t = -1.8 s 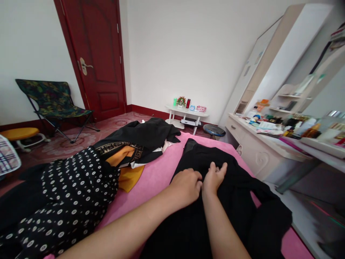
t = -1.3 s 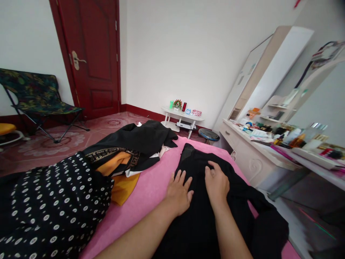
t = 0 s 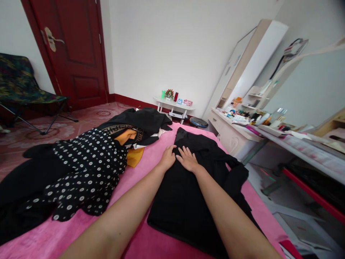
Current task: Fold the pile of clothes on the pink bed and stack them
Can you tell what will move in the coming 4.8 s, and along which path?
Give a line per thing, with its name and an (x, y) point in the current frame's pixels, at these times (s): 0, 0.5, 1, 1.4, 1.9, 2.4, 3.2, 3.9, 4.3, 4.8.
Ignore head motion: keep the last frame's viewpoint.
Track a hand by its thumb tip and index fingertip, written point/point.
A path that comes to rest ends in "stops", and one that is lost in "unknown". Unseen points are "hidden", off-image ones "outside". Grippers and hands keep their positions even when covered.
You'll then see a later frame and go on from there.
black long-sleeved dress: (193, 187) (194, 186) (197, 190) (196, 191) (195, 173) (190, 169) (193, 173) (196, 176) (195, 169) (193, 170)
left hand: (173, 154)/(177, 146) (183, 184)/(179, 183) (186, 210)/(189, 207) (195, 187)/(189, 189) (178, 158)/(175, 152) (171, 152)/(174, 151) (171, 155)/(176, 150) (183, 170)/(182, 162) (184, 166)/(188, 165) (183, 163)/(179, 151)
right hand: (177, 155)/(179, 148) (191, 159)/(189, 153) (189, 159)/(185, 157) (191, 160)/(186, 158) (181, 136)/(183, 136) (176, 132)/(177, 132) unknown

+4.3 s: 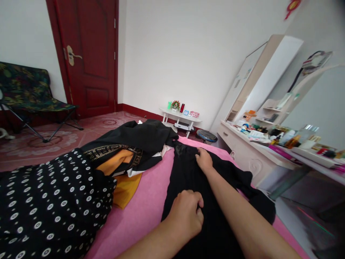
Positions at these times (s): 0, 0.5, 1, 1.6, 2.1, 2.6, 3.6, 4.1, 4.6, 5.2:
black long-sleeved dress: (208, 205) (204, 202) (213, 206) (212, 230) (208, 239) (208, 234) (205, 228) (205, 228) (202, 202) (201, 203)
left hand: (196, 211)/(202, 209) (194, 203)/(188, 181) (199, 205)/(191, 185) (193, 193)/(186, 176) (172, 176)/(171, 168) (174, 179)/(175, 171) (169, 201)/(181, 210) (203, 216)/(199, 192) (182, 191)/(183, 179) (181, 192)/(186, 186)
right hand: (197, 155)/(197, 150) (197, 154)/(195, 153) (230, 169)/(235, 168) (234, 137)/(236, 133) outside/(195, 247) (213, 251)/(210, 226) outside (199, 198)/(191, 191) (183, 150)/(186, 149) (181, 151)/(180, 151)

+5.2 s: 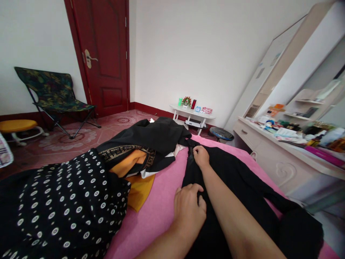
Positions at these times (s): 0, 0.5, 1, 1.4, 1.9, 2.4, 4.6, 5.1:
black long-sleeved dress: (218, 209) (222, 234) (222, 234) (222, 234) (222, 234) (224, 237) (197, 213) (202, 212)
left hand: (199, 198)/(204, 191) (201, 200)/(200, 183) (203, 200)/(198, 183) (199, 229)/(201, 208) (208, 249)/(210, 229) outside/(235, 235) (234, 193)/(231, 178) (234, 204)/(222, 178)
right hand: (196, 150)/(194, 150) (190, 159)/(193, 153) (286, 241)/(284, 225) outside outside outside outside (218, 163)/(212, 162)

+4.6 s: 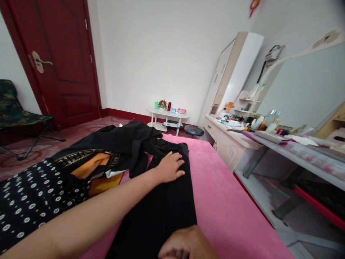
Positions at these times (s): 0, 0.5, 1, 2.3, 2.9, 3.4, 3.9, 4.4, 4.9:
black long-sleeved dress: (164, 198) (169, 196) (169, 196) (169, 196) (158, 202) (158, 203) (164, 204) (166, 191) (166, 191)
left hand: (184, 172)/(184, 162) (185, 180)/(180, 164) (178, 174)/(174, 161) (150, 257)/(159, 219) (141, 155)/(137, 152) (148, 118)/(146, 120) outside (164, 162)/(166, 157) (162, 163)/(166, 159)
right hand: (162, 255)/(157, 256) (178, 153)/(175, 154) (168, 149)/(170, 146) (169, 204)/(157, 199) (174, 179)/(169, 179) (175, 176)/(174, 171) (188, 172)/(188, 167) (181, 176)/(180, 169) (179, 151)/(177, 147)

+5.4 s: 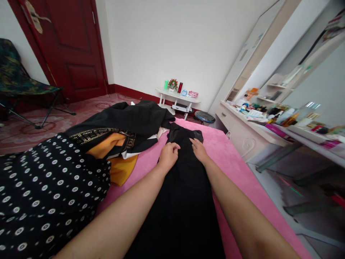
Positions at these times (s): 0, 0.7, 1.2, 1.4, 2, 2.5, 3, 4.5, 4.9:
black long-sleeved dress: (182, 183) (182, 183) (182, 208) (182, 198) (179, 199) (180, 190) stops
left hand: (176, 149)/(180, 148) (174, 165)/(183, 153) unknown
right hand: (193, 145)/(188, 138) outside/(187, 250) (239, 148)/(229, 146) (250, 148)/(236, 143) outside (198, 242)/(193, 244) (200, 163)/(194, 156) (196, 146)/(193, 144) (186, 141)/(189, 137)

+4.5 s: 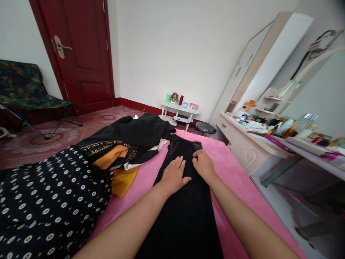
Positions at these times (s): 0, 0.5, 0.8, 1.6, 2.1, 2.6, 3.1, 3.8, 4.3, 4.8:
black long-sleeved dress: (182, 196) (182, 196) (182, 196) (182, 196) (182, 196) (230, 244) (191, 189) (187, 182) (206, 138) (200, 157)
left hand: (191, 179)/(185, 161) (187, 174)/(183, 161) (181, 171)/(184, 161) (148, 223)/(168, 202) outside outside (194, 168)/(192, 157) (178, 157)/(169, 146) (193, 125)/(181, 108) (175, 171)/(188, 164)
right hand: (195, 158)/(192, 156) (185, 153)/(189, 149) (177, 185)/(180, 164) (202, 239)/(188, 214) outside/(197, 258) outside/(244, 245) (202, 163)/(204, 152) (201, 162)/(210, 159) (224, 131)/(231, 124) (228, 178)/(224, 171)

